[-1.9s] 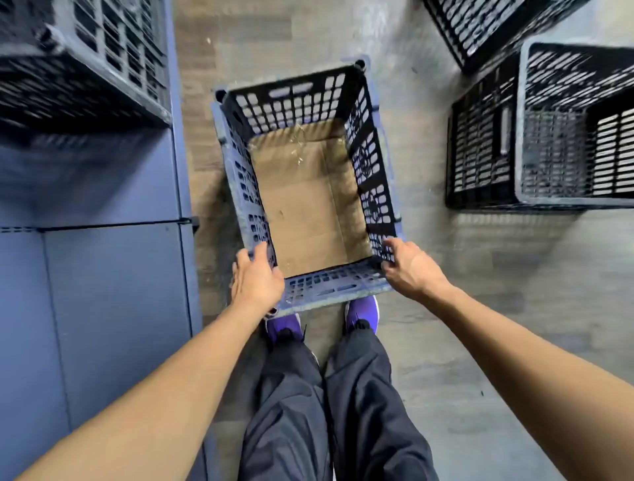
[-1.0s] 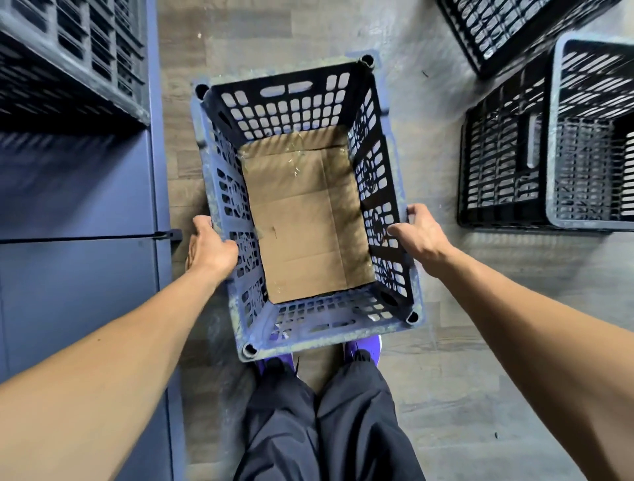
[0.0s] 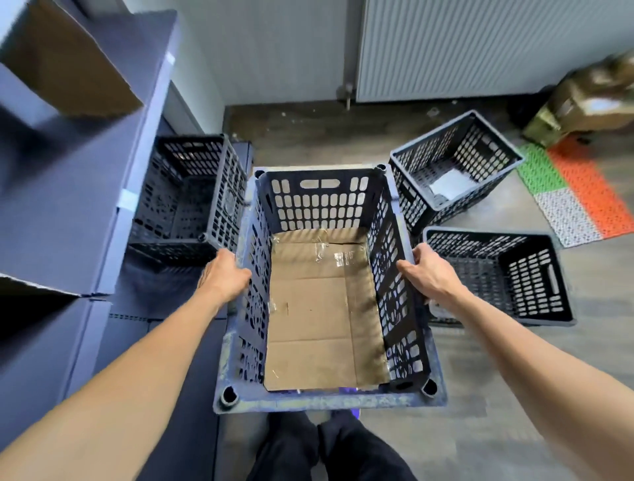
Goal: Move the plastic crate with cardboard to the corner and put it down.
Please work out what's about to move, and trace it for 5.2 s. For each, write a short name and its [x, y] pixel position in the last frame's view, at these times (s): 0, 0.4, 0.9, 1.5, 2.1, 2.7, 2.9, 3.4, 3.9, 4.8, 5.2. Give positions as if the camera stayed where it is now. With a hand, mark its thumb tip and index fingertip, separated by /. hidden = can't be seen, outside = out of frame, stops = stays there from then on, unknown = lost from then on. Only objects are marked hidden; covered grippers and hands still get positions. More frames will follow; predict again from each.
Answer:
blue plastic crate with cardboard liner: [323, 293] [309, 237] [281, 161] [303, 93] [325, 38] outside outside outside outside [292, 60] [292, 79]
left hand: [244, 273]/[232, 270] [223, 208]/[205, 203] [197, 125]/[173, 119] [224, 55]/[205, 47] [251, 11]/outside outside outside outside [254, 12]/[254, 18] [284, 93]/[290, 107] [292, 105]/[297, 120]
right hand: [401, 262]/[413, 262] [407, 207]/[417, 209] [384, 116]/[390, 120] [384, 49]/[387, 55] outside outside outside outside outside [300, 49]/[303, 52] [299, 66]/[300, 68]

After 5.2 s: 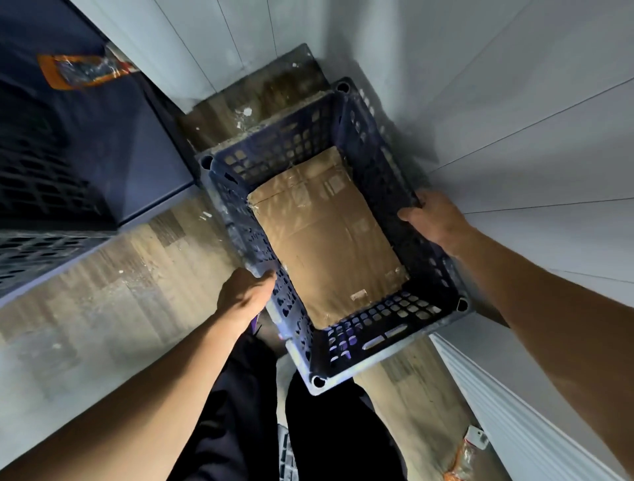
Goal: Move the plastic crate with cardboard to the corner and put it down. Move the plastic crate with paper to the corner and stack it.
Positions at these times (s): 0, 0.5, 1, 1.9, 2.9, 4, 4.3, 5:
blue plastic crate with cardboard liner: [329, 236] [331, 230] [333, 228] [339, 222] stops
grey plastic crate with white paper: [286, 456] [286, 456] [286, 456] [286, 456] [286, 456] [286, 456] [286, 456] outside
left hand: [273, 264]/[262, 282] [297, 282]/[284, 286] [286, 293]/[287, 265] [292, 313]/[299, 296] [314, 440]/[327, 407] outside outside outside
right hand: [400, 214]/[402, 211] [403, 230]/[407, 219] [340, 296]/[370, 287] [313, 361]/[319, 351] outside/[351, 468] outside outside outside

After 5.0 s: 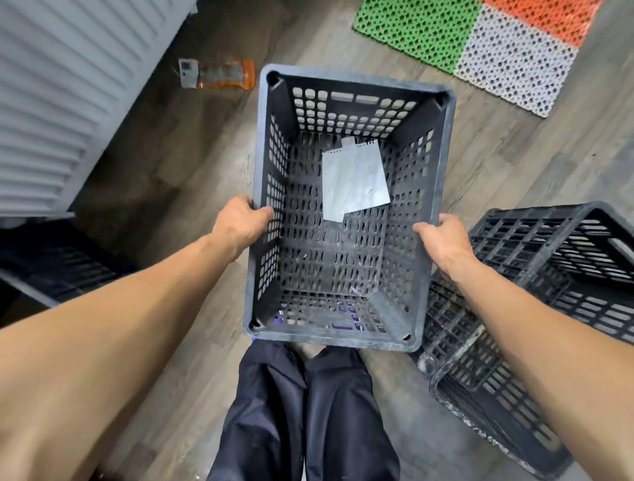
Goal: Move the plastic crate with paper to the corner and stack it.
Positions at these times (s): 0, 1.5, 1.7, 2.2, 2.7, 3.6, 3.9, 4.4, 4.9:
grey plastic crate with white paper: [345, 208] outside outside outside outside outside outside outside outside
left hand: [269, 209]/[264, 215] outside outside outside outside outside outside outside outside
right hand: [413, 225]/[419, 225] outside unknown

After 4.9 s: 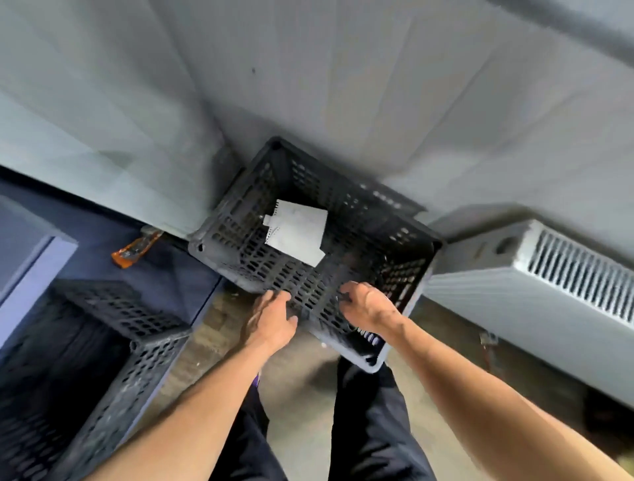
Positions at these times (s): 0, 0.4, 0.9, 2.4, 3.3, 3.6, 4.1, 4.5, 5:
grey plastic crate with white paper: [315, 253] [337, 229] [343, 210] [350, 203] [363, 210] stops
left hand: [294, 315]/[288, 296] [275, 320]/[279, 296] [284, 306]/[278, 303] [296, 309]/[291, 295] [224, 278]/[229, 278] [225, 271]/[229, 272] [229, 272]/[227, 272] [235, 275]/[232, 274] [235, 279]/[234, 277]
right hand: [349, 300]/[345, 294] [314, 351]/[326, 331] [329, 342]/[336, 347] [338, 334]/[345, 330] [289, 310]/[302, 312] [293, 307]/[303, 309] [288, 305]/[300, 305] [308, 319]/[318, 315] [324, 332]/[334, 329]

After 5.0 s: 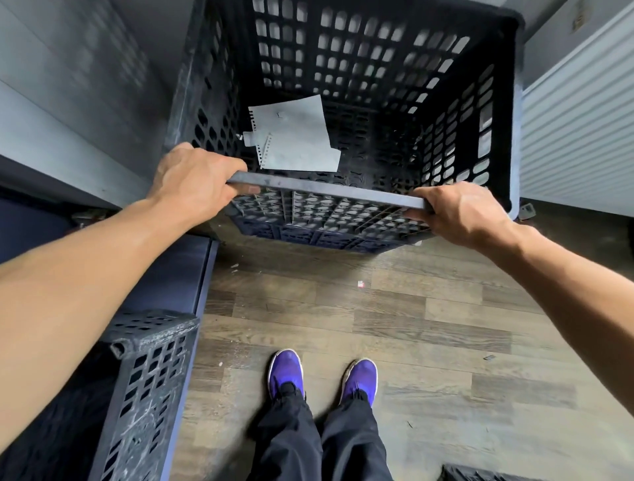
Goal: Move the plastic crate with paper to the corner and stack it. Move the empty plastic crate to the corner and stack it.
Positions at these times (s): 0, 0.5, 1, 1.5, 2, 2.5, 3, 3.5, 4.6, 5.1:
grey plastic crate with white paper: [347, 117] [346, 118] [344, 119] [338, 131] [337, 129] [301, 133] stops
left hand: [244, 176]/[240, 179] [245, 183]/[249, 183] [252, 180]/[248, 175] [270, 182]/[246, 181] [266, 187]/[274, 154] [399, 237]/[406, 196] [524, 436]/[532, 390] outside outside outside
right hand: [403, 209]/[412, 204] [407, 211]/[417, 211] [398, 211]/[414, 205] [399, 203]/[423, 206] [412, 208]/[421, 194] [463, 279]/[479, 226] [550, 457]/[560, 414] outside outside outside

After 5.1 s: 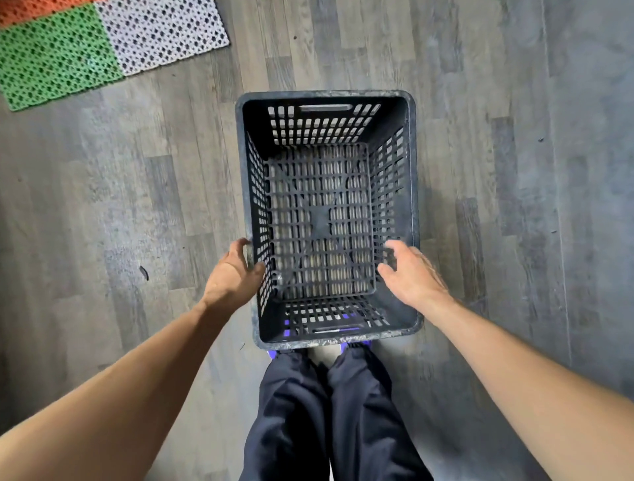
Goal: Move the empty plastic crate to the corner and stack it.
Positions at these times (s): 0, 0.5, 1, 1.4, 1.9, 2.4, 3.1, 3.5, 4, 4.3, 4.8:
empty black plastic crate: [325, 220] [328, 219] [319, 235] [246, 344] hidden hidden hidden hidden hidden hidden hidden
left hand: [259, 265]/[246, 243] [260, 230]/[248, 215] [222, 259]/[213, 247] outside unknown
right hand: [382, 264]/[389, 239] [396, 230]/[423, 202] [415, 227]/[434, 232] [417, 265]/[478, 287] unknown

